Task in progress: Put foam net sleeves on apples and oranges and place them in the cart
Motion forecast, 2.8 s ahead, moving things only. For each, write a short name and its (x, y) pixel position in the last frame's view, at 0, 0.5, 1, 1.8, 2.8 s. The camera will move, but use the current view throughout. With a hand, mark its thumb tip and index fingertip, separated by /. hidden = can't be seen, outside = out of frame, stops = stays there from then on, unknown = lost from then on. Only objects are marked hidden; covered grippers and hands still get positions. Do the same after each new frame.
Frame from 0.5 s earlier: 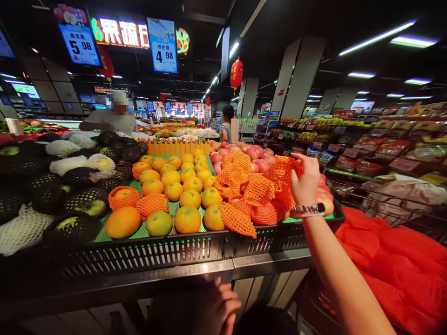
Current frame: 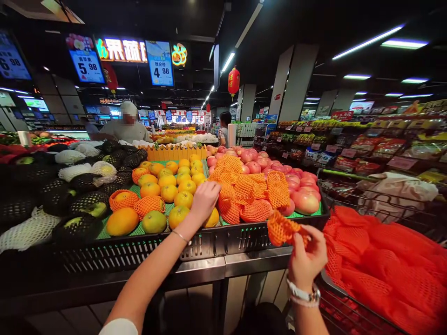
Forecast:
orange foam net sleeve: (283, 229) (262, 252) (220, 291) (176, 307) (134, 273)
left hand: (218, 190)/(220, 190) (229, 187)/(233, 188) (207, 282)/(204, 290) (175, 308)/(181, 299) (130, 285)/(122, 268)
right hand: (295, 231)/(300, 228) (271, 252)/(275, 245) (238, 297)/(230, 268) (185, 300)/(184, 302) (145, 232)/(147, 220)

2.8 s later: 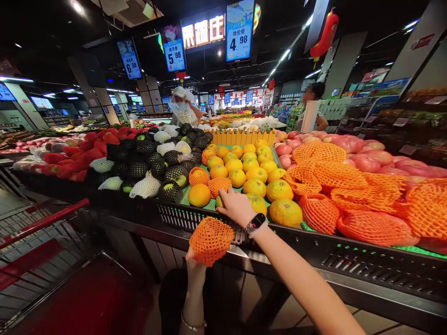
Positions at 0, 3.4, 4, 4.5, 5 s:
orange foam net sleeve: (211, 240) (241, 229) (235, 200) (236, 198) (230, 200)
greenish orange: (221, 202) (240, 225) (234, 200) (236, 198) (230, 200)
orange foam net sleeve: hidden (310, 175) (310, 175) (310, 175) (321, 178)
left hand: (211, 249)/(200, 232) (245, 231)/(238, 204) (230, 208)/(244, 189) (238, 209)/(242, 191) (232, 249)/(241, 240)
right hand: (219, 208)/(221, 197) (290, 282)/(281, 251) (295, 269)/(283, 262) (306, 192)/(310, 177) (334, 187)/(333, 183)

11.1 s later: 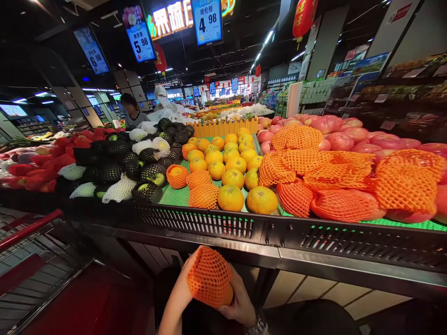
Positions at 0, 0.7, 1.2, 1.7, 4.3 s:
orange foam net sleeve: (209, 275) (221, 247) (214, 250) (214, 254) (207, 264)
large orange: (219, 290) (223, 285) (225, 285) (221, 283) (211, 276)
left hand: (208, 258)/(211, 251) (209, 266)/(202, 246) (203, 269)/(212, 270) (197, 266)/(202, 269) (217, 304)/(192, 261)
right hand: (216, 311)/(211, 269) (236, 275)/(223, 255) (237, 280)/(229, 255) (227, 283)/(230, 259) (229, 256)/(224, 258)

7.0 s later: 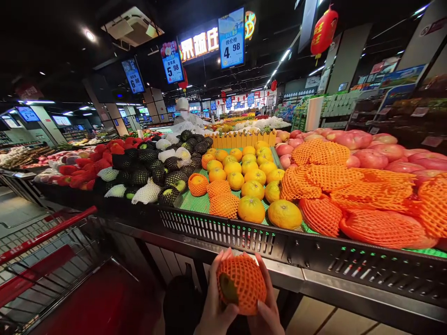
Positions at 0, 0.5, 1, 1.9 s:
orange foam net sleeve: (242, 283) (258, 298) (223, 261) (192, 197)
large orange: (240, 284) (258, 302) (224, 264) (192, 197)
left hand: (234, 312)/(222, 253) (263, 326)/(249, 275) (216, 253)/(209, 230) (189, 198)/(185, 188)
right hand: (264, 294)/(259, 258) (269, 280)/(255, 271) (263, 280)/(251, 259) (309, 214)/(300, 205)

